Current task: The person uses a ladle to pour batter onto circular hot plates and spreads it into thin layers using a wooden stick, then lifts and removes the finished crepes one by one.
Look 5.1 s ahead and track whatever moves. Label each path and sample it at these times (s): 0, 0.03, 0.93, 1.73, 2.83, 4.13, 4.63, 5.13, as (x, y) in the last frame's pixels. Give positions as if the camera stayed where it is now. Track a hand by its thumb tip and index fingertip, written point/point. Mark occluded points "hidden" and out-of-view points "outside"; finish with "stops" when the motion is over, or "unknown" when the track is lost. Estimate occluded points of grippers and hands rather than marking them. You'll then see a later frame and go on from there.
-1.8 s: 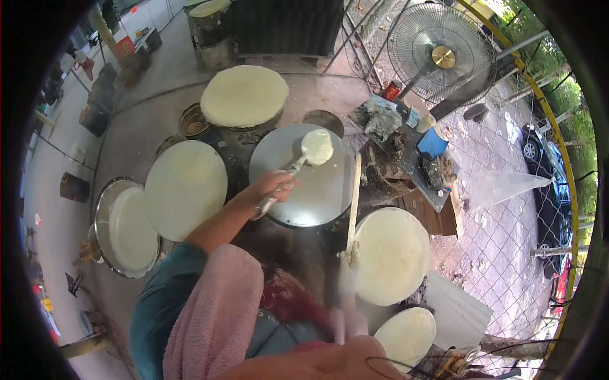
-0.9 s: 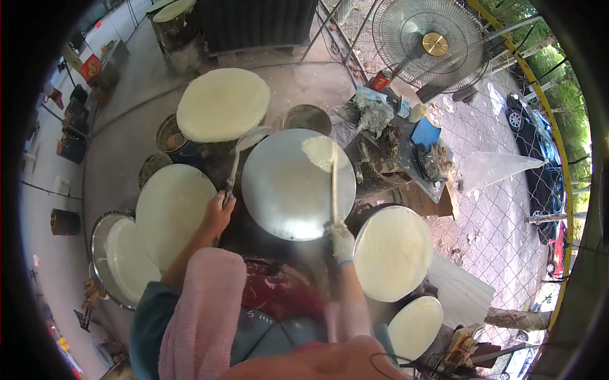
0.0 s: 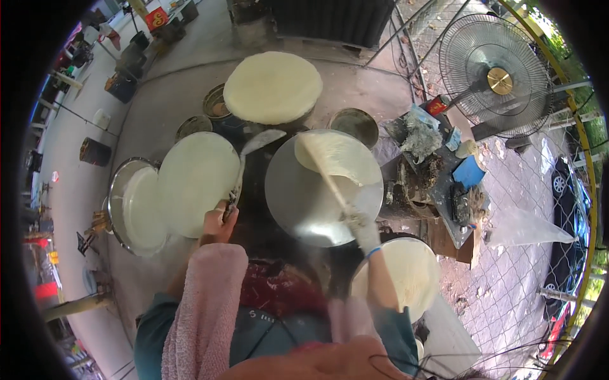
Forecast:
metal ladle: (242, 166) (237, 168) (265, 166) (229, 175) (216, 200) (231, 214) (254, 216) (299, 184)
long wooden spreading stick: (330, 182) (343, 185) (347, 172) (283, 189) (346, 210) (351, 185) (346, 217) (361, 213)
left hand: (238, 207)/(233, 206) (237, 208)/(232, 207) (252, 189)/(248, 189) (218, 218)/(216, 217) (209, 240)/(208, 241) (226, 251)/(225, 252) (251, 249)/(250, 251) (295, 202)/(287, 209)
right hand: (351, 216)/(350, 211) (358, 213)/(357, 210) (365, 209)/(363, 199) (274, 211)/(272, 213) (338, 245)/(341, 251) (353, 228)/(363, 217) (344, 255)/(342, 252) (357, 250)/(358, 244)

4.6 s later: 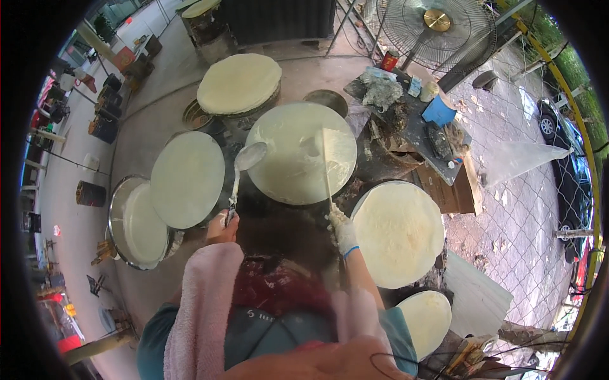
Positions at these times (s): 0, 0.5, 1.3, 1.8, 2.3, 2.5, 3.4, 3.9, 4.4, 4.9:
metal ladle: (236, 183) (271, 147) (278, 167) (257, 158) (307, 189) (318, 189) (402, 255) (410, 281) (404, 259) (393, 302)
long wooden spreading stick: (327, 176) (340, 169) (298, 176) (305, 206) (425, 277) (444, 251) (438, 350) (438, 345) (461, 378) outside
thin round crepe: (398, 234) (398, 234) (398, 234) (398, 234) (398, 234) (401, 238) outside outside outside hidden
thin round crepe: (424, 323) (424, 323) (424, 323) (424, 323) (424, 323) (424, 323) (424, 323) (414, 329) (437, 354) outside
left hand: (239, 215)/(238, 219) (271, 165)/(266, 173) (280, 171)/(278, 174) (241, 166)/(246, 174) (275, 194)/(286, 204) (287, 194)/(296, 205) (377, 250)/(381, 262) (392, 281)/(393, 292) (387, 257)/(385, 266) (378, 297)/(378, 306)
right hand: (334, 213)/(332, 212) (346, 206)/(347, 200) (298, 218)/(300, 215) (304, 251)/(309, 243) (401, 277)/(413, 276) (407, 267)/(420, 271) (409, 353)/(417, 355) (410, 353)/(419, 356) (430, 375)/(439, 375) outside

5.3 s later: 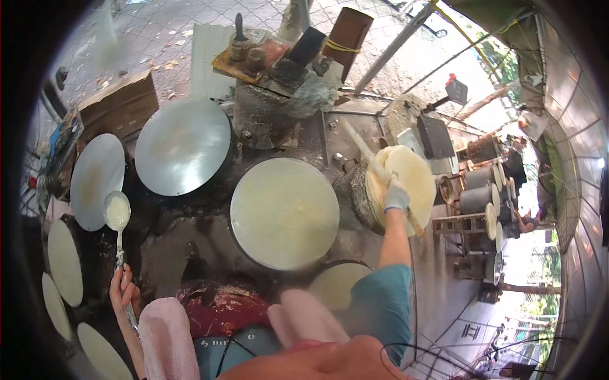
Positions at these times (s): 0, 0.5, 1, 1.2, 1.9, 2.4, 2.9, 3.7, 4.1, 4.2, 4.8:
metal ladle: (120, 247) (116, 313) outside outside outside outside outside (97, 295) (135, 143) (154, 130) (166, 117)
long wooden spreading stick: (373, 161) (255, 228) (142, 296) (162, 343) outside outside hidden (81, 265) (148, 110) (193, 84) (217, 153)
left hand: (116, 270)/(124, 266) (121, 325)/(128, 326) outside outside outside outside outside (94, 254)/(100, 258) (133, 144)/(139, 153) (150, 136)/(154, 145) (158, 138)/(157, 135)
right hand: (393, 184)/(395, 171) (340, 179)/(346, 175) (189, 320)/(175, 304) (192, 352)/(176, 337) (215, 376)/(214, 374) outside unknown

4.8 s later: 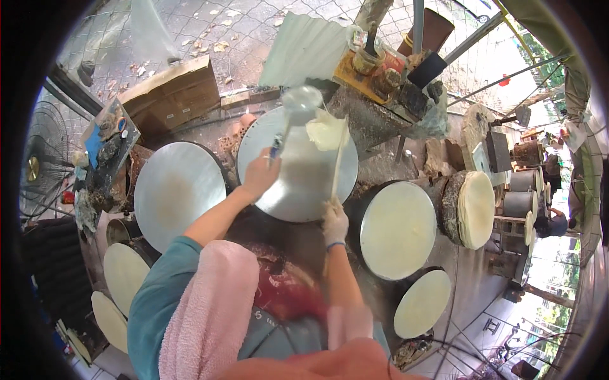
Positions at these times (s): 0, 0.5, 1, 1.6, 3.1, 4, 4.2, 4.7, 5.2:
metal ladle: (285, 131) (233, 164) (205, 195) (216, 208) (254, 225) (178, 230) (176, 233) (203, 233) (211, 236)
long wooden spreading stick: (338, 171) (311, 162) (326, 164) (307, 155) (309, 197) (291, 208) (307, 189) (335, 172) (331, 139)
left hand: (276, 158)/(271, 152) (230, 197)/(229, 194) (217, 226)/(218, 228) (230, 241)/(228, 243) (245, 254)/(243, 254) (186, 262)/(189, 264) (190, 263)/(192, 267) (218, 263)/(219, 265) (227, 269)/(226, 268)
right hand: (326, 206)/(329, 201) (323, 198)/(323, 193) (342, 185)/(340, 178) (335, 180)/(330, 174) (352, 211)/(344, 201) (283, 220)/(281, 227) (307, 221)/(313, 226) (345, 203)/(349, 207) (352, 169)/(364, 160)

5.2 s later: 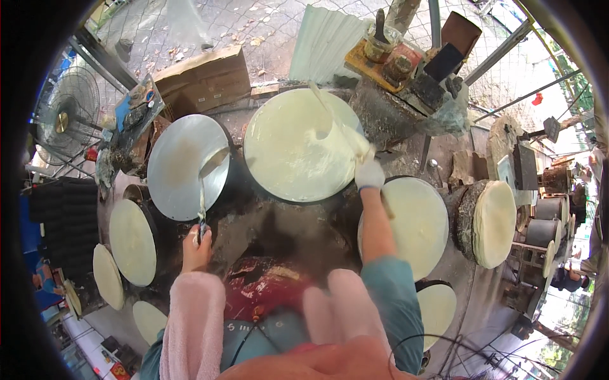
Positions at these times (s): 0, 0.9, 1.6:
metal ladle: (202, 198) (242, 176) (286, 156)
long wooden spreading stick: (340, 125) (337, 167) (321, 174)
left hand: (210, 233)/(210, 232) (246, 194)/(242, 202) (294, 165)/(294, 170)
right hand: (358, 158)/(373, 151) (352, 202)/(349, 201) (327, 212)/(325, 206)

